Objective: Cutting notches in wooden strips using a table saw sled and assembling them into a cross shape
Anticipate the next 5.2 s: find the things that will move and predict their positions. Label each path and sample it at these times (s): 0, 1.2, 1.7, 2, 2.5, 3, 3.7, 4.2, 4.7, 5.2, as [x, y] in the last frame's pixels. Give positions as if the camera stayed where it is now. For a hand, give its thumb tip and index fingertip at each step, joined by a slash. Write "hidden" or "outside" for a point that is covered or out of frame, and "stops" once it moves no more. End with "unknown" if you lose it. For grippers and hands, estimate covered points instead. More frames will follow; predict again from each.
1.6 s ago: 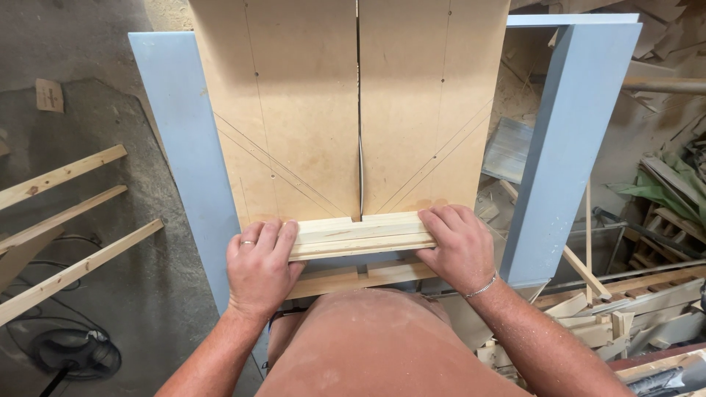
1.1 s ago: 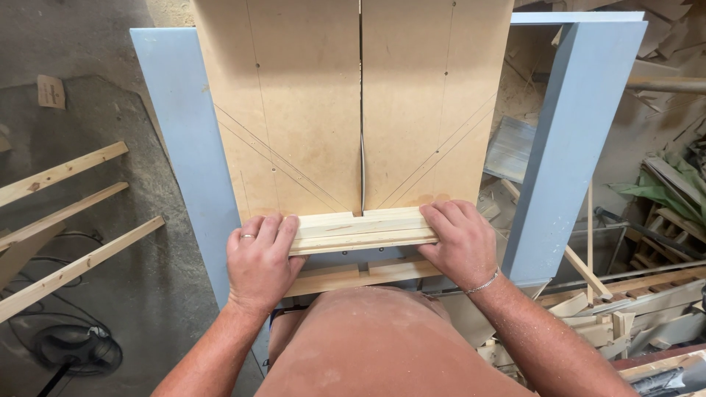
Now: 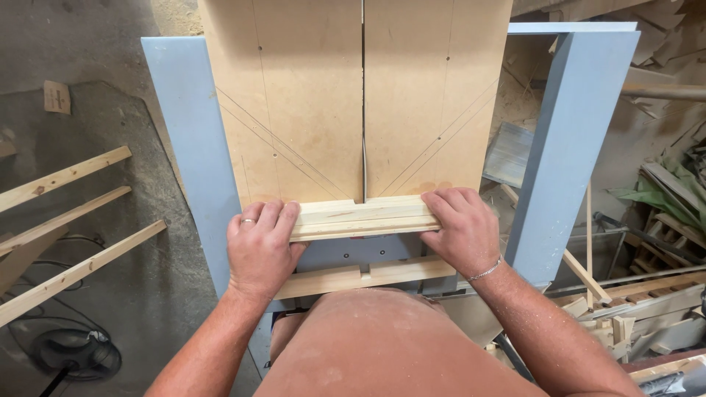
plywood table saw sled: [360, 94] [357, 148] [365, 155] stops
notched pine strip: [361, 211] [358, 263] [348, 262] [362, 309] outside [325, 396] outside outside outside outside
notched pine strip with knot: [364, 275] [364, 275] [363, 276] [370, 301] [343, 353] [351, 374] [317, 391] outside outside outside
left hand: [302, 226]/[295, 207] [311, 287]/[292, 265] [347, 313]/[332, 304] [351, 345]/[336, 333] outside/[344, 388] outside outside outside outside outside
right hand: [428, 220]/[426, 199] [409, 278]/[420, 250] [397, 290]/[403, 253] [437, 336]/[428, 310] outside outside/[402, 393] [394, 396]/[382, 378] [360, 394]/[350, 372] [291, 297]/[311, 277] [273, 265]/[277, 235]

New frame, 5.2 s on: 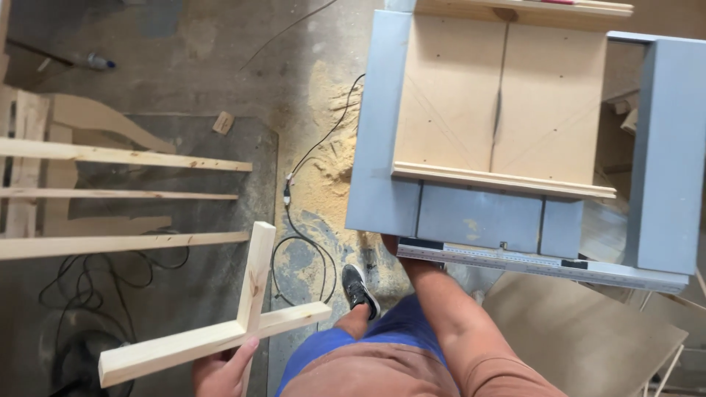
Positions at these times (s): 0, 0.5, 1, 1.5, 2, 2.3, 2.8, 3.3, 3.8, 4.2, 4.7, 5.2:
plywood table saw sled: [501, 97] [501, 97] [500, 95] [504, 128] [530, 105] stops
notched pine strip: [232, 334] [306, 296] [485, 264] [467, 180] [509, 158] [504, 157] [510, 191] [543, 200] [525, 172] [556, 142] [524, 139] [495, 157]
notched pine strip with knot: [249, 314] [324, 279] [519, 234] [507, 167] [540, 166] [534, 165] [560, 183] [575, 194] [559, 163] [555, 140] [512, 143] [485, 161]
left hand: [255, 340]/[245, 339] [330, 307]/[319, 291] [515, 278]/[491, 234] [495, 192]/[473, 176] [534, 193]/[512, 174] [542, 191]/[512, 173] [541, 200]/[544, 157] [597, 172]/[611, 157] [561, 172]/[556, 139] [589, 126]/[593, 115] [484, 123]/[488, 104] [498, 174]/[481, 167]
right hand: [370, 242]/[379, 217] [438, 276]/[438, 270] [551, 199]/[551, 189] [559, 225]/[559, 216] [539, 198]/[545, 189] [536, 194]/[543, 185] [531, 195]/[535, 155] [548, 203]/[544, 159] [558, 187]/[571, 131] [607, 126]/[545, 147] [533, 147]/[522, 143] [503, 162]/[497, 151]

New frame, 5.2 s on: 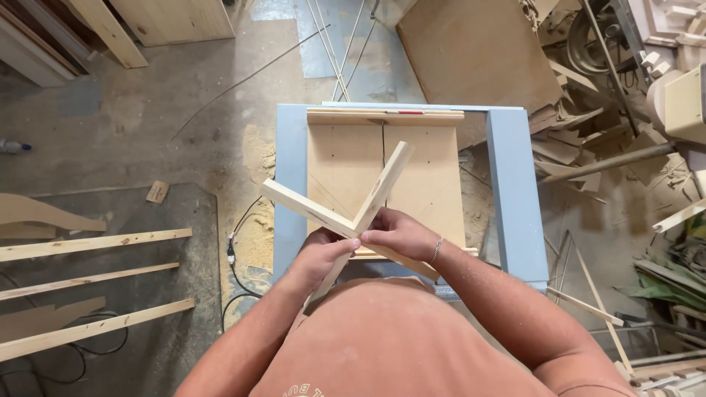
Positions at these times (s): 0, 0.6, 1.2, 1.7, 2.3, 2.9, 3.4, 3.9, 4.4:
left hand: [361, 241]/[355, 233] [365, 244]/[359, 229] [350, 231]/[349, 231] [358, 250]/[355, 236] [363, 243]/[358, 235] [365, 242]/[361, 235] [346, 247]/[348, 242] [349, 247]/[352, 236] [363, 250]/[360, 230]
right hand: [356, 236]/[357, 224] [362, 238]/[361, 231] [363, 239]/[362, 230] [366, 251]/[367, 242] [368, 242]/[369, 247] [370, 253]/[372, 249] stops

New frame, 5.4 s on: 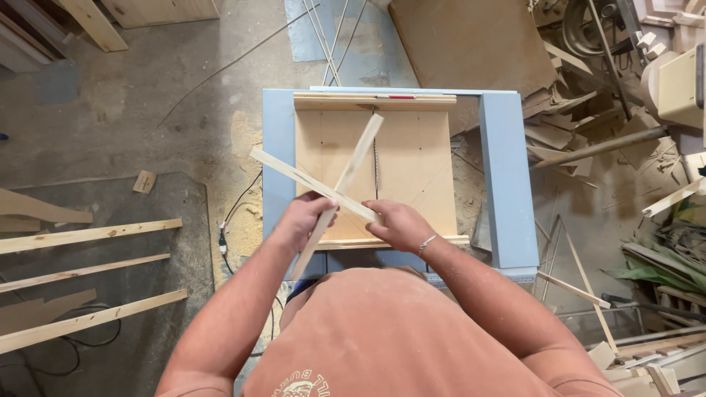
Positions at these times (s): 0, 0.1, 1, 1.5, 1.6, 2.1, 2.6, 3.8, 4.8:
notched pine strip: [336, 196] [333, 190] [323, 177] stops
notched pine strip with knot: [333, 195] [331, 188] [322, 176] stops
left hand: [335, 206]/[332, 200] [331, 196]/[327, 193] [320, 194]/[318, 176] [324, 183]/[323, 169] [324, 183]/[324, 171] [325, 181]/[324, 175] [325, 179]/[319, 180] [319, 184]/[317, 183] [324, 191]/[317, 185]
right hand: [367, 228]/[363, 205] [369, 221]/[364, 204] [356, 212]/[354, 195] [357, 212]/[354, 194] [357, 210]/[354, 194] [361, 213]/[355, 195] [360, 212]/[356, 193] [332, 193]/[348, 190] [333, 194]/[333, 164]

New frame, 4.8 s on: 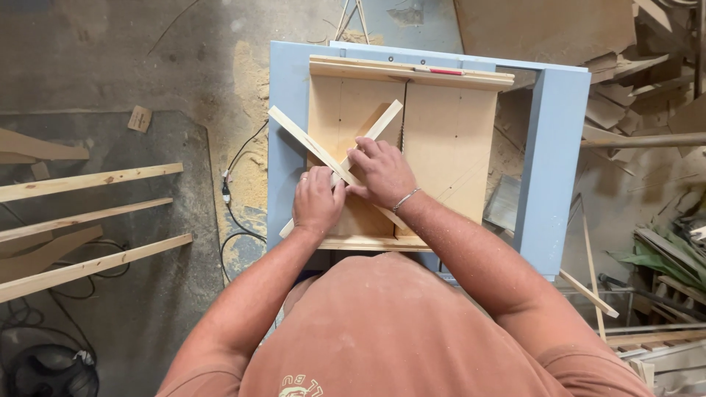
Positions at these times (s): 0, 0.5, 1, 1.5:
right hand: [349, 192]/[352, 158] [353, 196]/[352, 159] [491, 395]/[419, 356] outside

